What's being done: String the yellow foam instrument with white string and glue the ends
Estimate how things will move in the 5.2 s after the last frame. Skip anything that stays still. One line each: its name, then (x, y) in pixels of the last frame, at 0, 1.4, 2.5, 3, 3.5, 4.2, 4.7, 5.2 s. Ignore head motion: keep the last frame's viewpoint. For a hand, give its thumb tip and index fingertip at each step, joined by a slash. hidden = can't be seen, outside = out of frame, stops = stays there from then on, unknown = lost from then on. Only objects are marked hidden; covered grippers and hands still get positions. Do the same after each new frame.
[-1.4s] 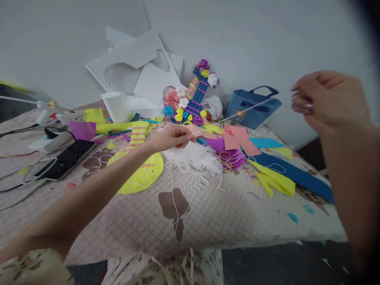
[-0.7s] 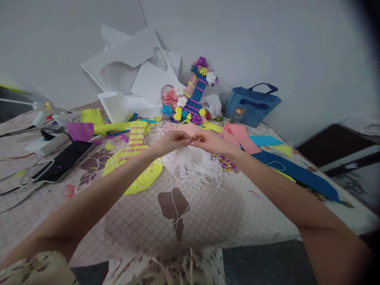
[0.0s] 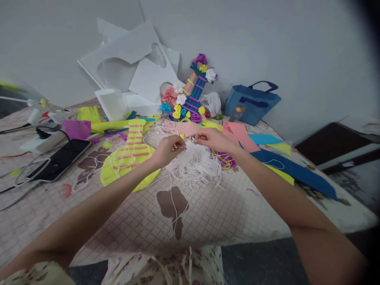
left hand: (184, 149)/(184, 149) (178, 141)/(174, 144) (163, 136)/(164, 146) (169, 154)/(166, 153) (160, 155)/(164, 152) (168, 143)/(166, 146) (191, 145)/(188, 150) (173, 149)/(174, 152)
right hand: (194, 142)/(198, 144) (200, 143)/(201, 141) (208, 148)/(206, 145) (265, 134)/(262, 135) (271, 135)/(267, 138) (270, 132)/(268, 135) (195, 145)/(195, 148) (294, 121)/(288, 127)

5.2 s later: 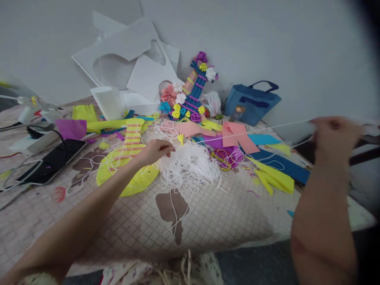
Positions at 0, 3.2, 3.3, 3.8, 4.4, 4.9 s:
left hand: (172, 150)/(174, 153) (180, 152)/(180, 155) (184, 151)/(184, 155) (181, 154)/(181, 158) stops

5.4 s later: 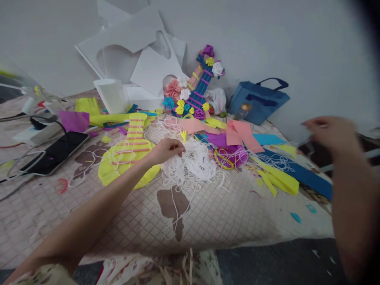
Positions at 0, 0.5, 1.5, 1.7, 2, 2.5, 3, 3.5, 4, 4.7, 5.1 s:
tangled bundle of white string: (191, 163) (187, 168) (188, 161) (186, 161) (193, 163) (192, 162) (192, 160) (187, 162) (193, 163) (203, 168) (202, 167)
red and yellow handled scissors: (223, 158) (223, 158) (223, 158) (223, 158) (223, 158) (223, 157) (232, 123) (240, 130) (258, 135) (250, 134) (265, 101)
left hand: (183, 150)/(184, 154) (184, 152)/(186, 155) (175, 147)/(177, 149) (173, 142)/(174, 143) (175, 144)/(176, 145) (172, 145)/(173, 148) (171, 144)/(172, 142) (169, 140)/(170, 139) (178, 139)/(178, 138) (213, 133)/(210, 137) (197, 136)/(192, 136)

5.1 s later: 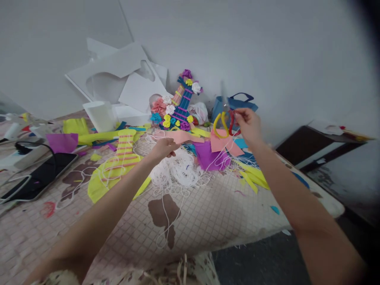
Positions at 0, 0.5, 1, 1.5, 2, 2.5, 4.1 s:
tangled bundle of white string: (179, 170) (179, 170) (179, 170) (179, 170) (179, 170) (179, 170) (170, 171)
red and yellow handled scissors: (226, 117) (217, 123) (182, 140) (173, 142) (174, 142) (198, 163) (190, 154)
left hand: (182, 147)/(178, 147) (173, 149)/(175, 148) (181, 148)/(184, 154) (172, 148)/(175, 154) (174, 155)/(169, 165) (142, 167)/(145, 160) (138, 229)/(146, 235)
right hand: (237, 114)/(234, 114) (223, 120)/(223, 119) (198, 137)/(190, 135) (208, 147)/(204, 145) (172, 157)/(178, 143) (204, 166)/(190, 169) (184, 165)/(190, 160)

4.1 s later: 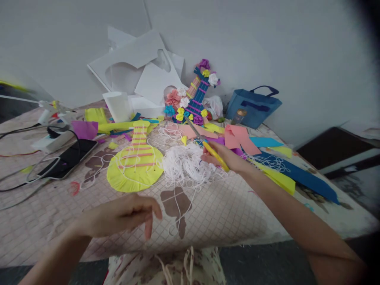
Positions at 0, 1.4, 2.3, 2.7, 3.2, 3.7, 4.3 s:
tangled bundle of white string: (185, 164) (219, 126) stops
red and yellow handled scissors: (208, 148) (228, 115) (193, 161) stops
looped length of white string: (176, 214) (174, 190) (177, 191) (171, 192) (164, 194) stops
short piece of white string: (95, 169) (95, 169) (95, 169) (95, 169) (95, 169) (124, 158) (169, 99)
left hand: (154, 216)/(160, 223) (164, 207)/(170, 214) (177, 192)/(183, 198) (174, 192)/(181, 198) (161, 186)/(174, 173) (130, 158)/(126, 161) (172, 103)/(169, 102)
right hand: (199, 159)/(204, 154) (223, 116)/(229, 114) (185, 150)/(180, 150) (203, 113)/(202, 114) (193, 156)/(194, 159) (192, 164)/(192, 166) (172, 108)/(171, 107)

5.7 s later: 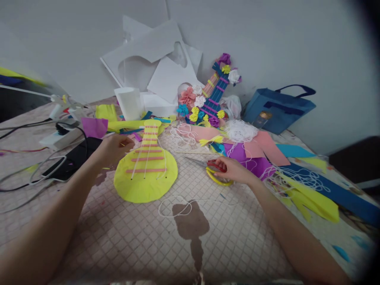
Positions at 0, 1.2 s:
right hand: (214, 175)/(216, 168) (246, 115)/(247, 111)

